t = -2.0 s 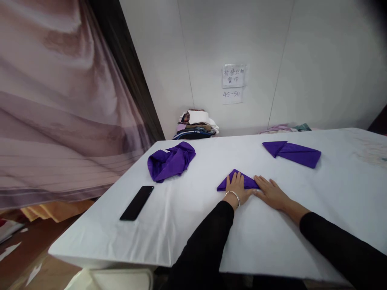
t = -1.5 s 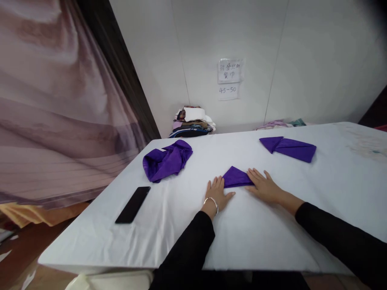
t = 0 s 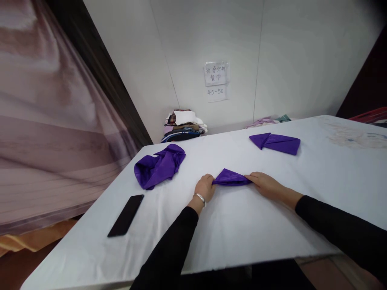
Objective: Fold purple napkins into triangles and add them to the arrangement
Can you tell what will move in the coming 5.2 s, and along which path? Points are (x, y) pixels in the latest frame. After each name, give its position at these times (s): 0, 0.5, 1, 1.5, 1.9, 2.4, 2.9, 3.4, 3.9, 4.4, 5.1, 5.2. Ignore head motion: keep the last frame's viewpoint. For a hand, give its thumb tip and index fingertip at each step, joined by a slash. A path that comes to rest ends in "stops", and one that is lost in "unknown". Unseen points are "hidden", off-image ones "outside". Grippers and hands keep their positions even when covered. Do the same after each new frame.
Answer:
left hand: (214, 184)/(217, 181) (212, 173)/(208, 169) (221, 178)/(218, 171) (221, 177)/(217, 171) (220, 177)/(217, 171) (220, 177)/(217, 171) (219, 176)/(217, 172) (216, 175)/(216, 172) (212, 175)/(211, 172) (230, 180)/(225, 173) (213, 177)/(213, 172) (212, 177)/(212, 171)
right hand: (254, 182)/(243, 176) (248, 168)/(245, 165) (222, 189)/(220, 175) (246, 174)/(241, 166) (244, 174)/(244, 173) (244, 172)/(247, 176) (244, 172)/(249, 176) (249, 174)/(245, 176) (250, 177)/(245, 180) (244, 178)/(245, 180) (245, 173)/(246, 175) (245, 173)/(245, 175)

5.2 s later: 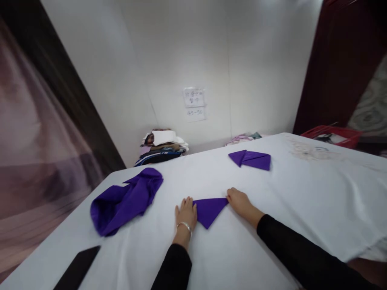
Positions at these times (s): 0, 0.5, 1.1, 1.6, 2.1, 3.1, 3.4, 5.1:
purple cloth napkin: (208, 210) (208, 211) (209, 211) (207, 208) (206, 205) (248, 197) (261, 189) (260, 150)
left hand: (194, 206)/(194, 198) (188, 212)/(201, 203) (188, 221)/(200, 204) (192, 211)/(199, 204) (196, 207)/(198, 207) (242, 191)/(236, 184) (255, 182)/(248, 174) (260, 186)/(264, 180)
right hand: (229, 196)/(229, 198) (229, 198)/(223, 198) (230, 200)/(223, 200) (230, 208)/(222, 200) (225, 204)/(221, 203) (269, 202)/(261, 202) (271, 192)/(259, 188) (264, 151)/(261, 148)

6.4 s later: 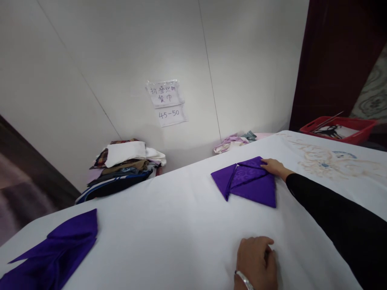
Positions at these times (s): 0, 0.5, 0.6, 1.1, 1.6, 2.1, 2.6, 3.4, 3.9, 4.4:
purple cloth napkin: (255, 163) (256, 165) (261, 163) (262, 162) (262, 164) (264, 164) (258, 163) stops
left hand: (268, 256)/(274, 245) (268, 257)/(274, 245) (268, 257)/(274, 246) (269, 257)/(274, 246) (269, 256)/(275, 246) (269, 256)/(275, 246) (268, 251)/(272, 242) outside outside unknown
right hand: (261, 165)/(261, 161) (247, 164)/(246, 158) (244, 165)/(241, 160) (244, 167)/(240, 165) (242, 165)/(241, 167) (248, 165)/(245, 161) (265, 168)/(262, 166) (329, 245)/(319, 226) outside unknown

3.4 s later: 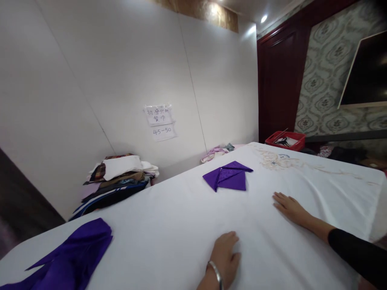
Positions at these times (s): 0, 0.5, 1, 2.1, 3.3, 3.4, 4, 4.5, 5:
purple cloth napkin: (65, 270) (65, 270) (65, 270) (119, 288) (180, 286) (178, 284) outside (183, 289) (202, 275)
left hand: (235, 256)/(238, 239) outside outside outside outside outside outside outside outside
right hand: (273, 205)/(270, 198) outside/(228, 279) unknown

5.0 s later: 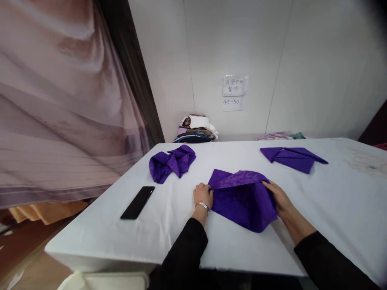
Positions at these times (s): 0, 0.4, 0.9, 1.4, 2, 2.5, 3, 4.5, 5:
purple cloth napkin: (241, 199) (247, 197) (256, 186) (271, 198) (256, 177) (242, 164) (241, 198) (228, 189) (234, 194)
left hand: (211, 190)/(211, 187) (200, 172)/(202, 170) (225, 122)/(223, 120) (250, 220)/(254, 204) (201, 168)/(205, 165) (181, 168)/(189, 162) (181, 225)/(191, 217) (198, 180)/(194, 173) (196, 182)/(193, 175)
right hand: (261, 183)/(257, 179) (276, 184)/(271, 177) (285, 185)/(279, 176) (310, 210)/(304, 204) (290, 184)/(286, 178) (296, 176)/(290, 165) unknown

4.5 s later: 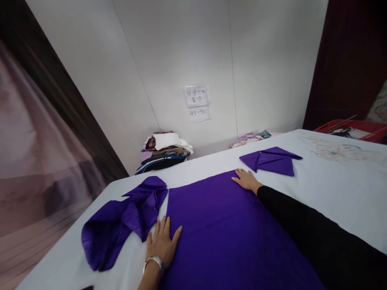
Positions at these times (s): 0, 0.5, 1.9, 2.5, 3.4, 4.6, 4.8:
purple cloth napkin: (221, 230) (231, 241) (246, 280) (228, 230) stops
left hand: (178, 230)/(170, 219) (174, 240)/(168, 227) outside (170, 226)/(171, 230) (168, 232)/(162, 224) (178, 234)/(168, 226) (197, 233)/(185, 222)
right hand: (232, 178)/(235, 171) (281, 224)/(271, 207) (341, 254)/(340, 256) (262, 197)/(261, 191) (266, 199)/(262, 187) (280, 232)/(269, 214) (264, 234)/(255, 214)

